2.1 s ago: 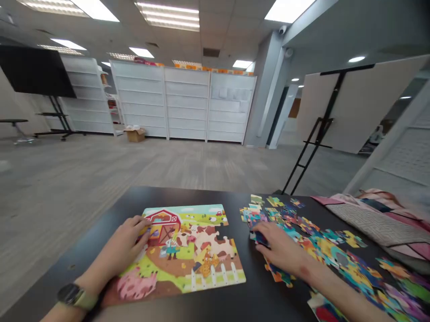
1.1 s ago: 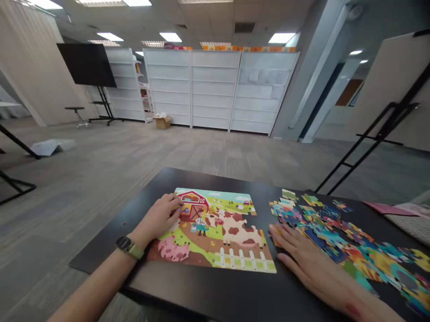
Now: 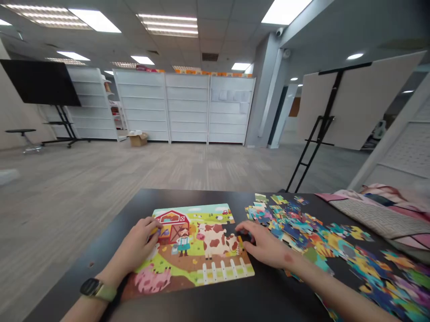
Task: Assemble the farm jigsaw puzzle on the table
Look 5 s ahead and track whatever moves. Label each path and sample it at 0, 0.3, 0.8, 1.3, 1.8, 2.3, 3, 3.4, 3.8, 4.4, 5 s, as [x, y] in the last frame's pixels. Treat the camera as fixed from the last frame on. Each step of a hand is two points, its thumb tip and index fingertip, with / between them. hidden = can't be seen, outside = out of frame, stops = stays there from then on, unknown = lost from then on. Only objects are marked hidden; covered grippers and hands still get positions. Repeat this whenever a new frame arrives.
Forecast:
assembled farm jigsaw puzzle: [195, 243] [195, 243] [195, 243] [195, 243] [195, 243] [195, 243] [195, 243] [187, 246] [192, 247] [191, 250] [204, 256]
left hand: [159, 232]/[163, 231] [159, 231]/[163, 230] [159, 231]/[163, 230] [159, 231]/[164, 230] [158, 231]/[164, 230] [156, 225]/[159, 226] [239, 258]/[237, 248] [184, 282]/[188, 269] [161, 241]/[166, 227] [179, 263]/[181, 229] [189, 261]/[185, 243]
right hand: [245, 246]/[235, 234] [238, 260]/[231, 240] [242, 248]/[236, 239] [239, 247]/[235, 235] [234, 234]/[230, 233] unknown

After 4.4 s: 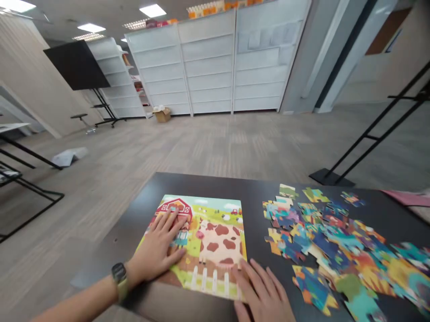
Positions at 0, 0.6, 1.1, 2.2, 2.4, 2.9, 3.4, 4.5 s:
assembled farm jigsaw puzzle: [198, 239] [208, 252] [209, 242] [211, 244] [212, 246] [210, 248] [169, 219] [162, 209]
left hand: [185, 250]/[188, 219] [191, 254]/[189, 235] [189, 254]/[194, 233] [190, 257]/[192, 245] [189, 258]/[193, 246] [193, 261]/[200, 245] [181, 222]/[171, 215] [178, 204]/[168, 202]

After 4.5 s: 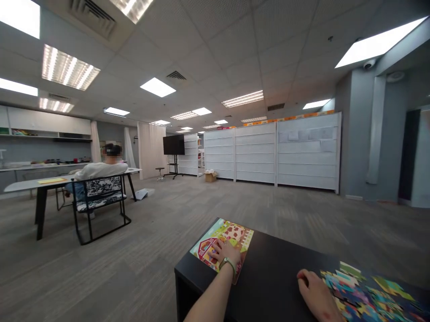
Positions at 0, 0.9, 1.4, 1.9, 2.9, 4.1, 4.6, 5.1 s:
dark blue puzzle piece: hidden hidden hidden hidden hidden outside [315, 312] outside
left hand: [237, 246]/[227, 243] [234, 248]/[225, 242] [235, 248]/[230, 243] [245, 245]/[241, 244] [355, 321]/[359, 310] outside [305, 311]/[328, 313] [314, 312]/outside
right hand: [300, 279]/[298, 282] [299, 280]/[297, 284] [298, 281]/[296, 283] [298, 277]/[297, 284] outside outside outside outside

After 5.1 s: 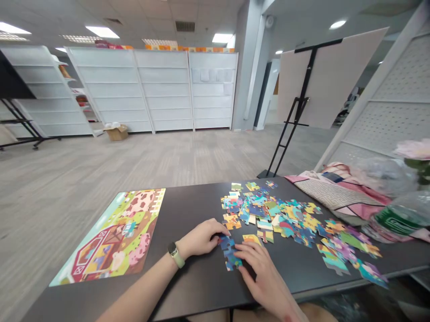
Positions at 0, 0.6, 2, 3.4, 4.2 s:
left hand: [217, 239]/[232, 237] [221, 243]/[233, 239] [217, 230]/[225, 230] [219, 253]/[215, 232] [218, 247]/[211, 240]
right hand: [243, 265]/[233, 255] [243, 267]/[233, 261] [255, 260]/[247, 260] [280, 239]/[284, 228] [324, 256]/[315, 243]

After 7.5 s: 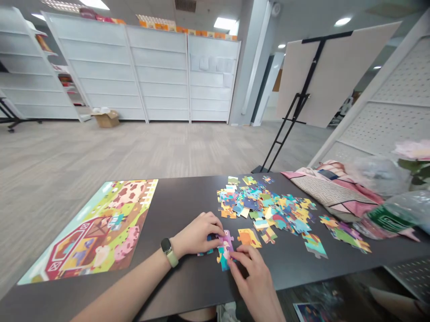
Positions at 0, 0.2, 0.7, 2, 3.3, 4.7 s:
teal and blue puzzle piece: [205, 251] [205, 251] [205, 251] [192, 241] [189, 250] hidden
teal and purple puzzle piece: [224, 258] [224, 258] [224, 259] [219, 267] [216, 259] hidden
left hand: [226, 244]/[228, 240] [225, 244]/[227, 240] [215, 231]/[227, 236] [198, 242]/[205, 210] [189, 237]/[201, 235] unknown
right hand: [231, 258]/[227, 256] [232, 260]/[226, 258] [230, 269]/[226, 259] [230, 278]/[221, 268] [218, 285]/[212, 268] [307, 214]/[309, 214]

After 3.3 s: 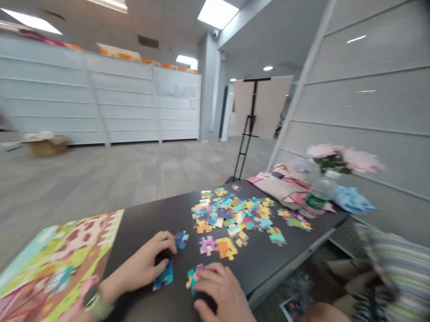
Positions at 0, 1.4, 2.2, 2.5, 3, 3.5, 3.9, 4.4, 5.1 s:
teal and blue puzzle piece: [163, 276] hidden [159, 280] [159, 280] [159, 280] [159, 280] [159, 280] [154, 274] [146, 265]
purple puzzle piece: [208, 245] [208, 245] [208, 245] [208, 245] [200, 249] [203, 246] [202, 250] [201, 248] [207, 250]
teal and purple puzzle piece: [196, 278] hidden [192, 279] [192, 279] [192, 279] [192, 279] [192, 279] [195, 298] [194, 300]
yellow-orange puzzle piece: [226, 248] [226, 248] [226, 248] [208, 258] [217, 248] stops
orange and teal puzzle piece: hidden hidden [182, 247] [178, 250] [182, 257] [174, 254] [149, 247] stops
right hand: [198, 304]/[190, 288] [267, 210]/[269, 209] [194, 248]/[193, 261] [206, 252]/[204, 237] [204, 252]/[204, 259] [205, 247]/[206, 231] [203, 247]/[209, 247] [205, 245]/[205, 240] [212, 252]/[212, 251]

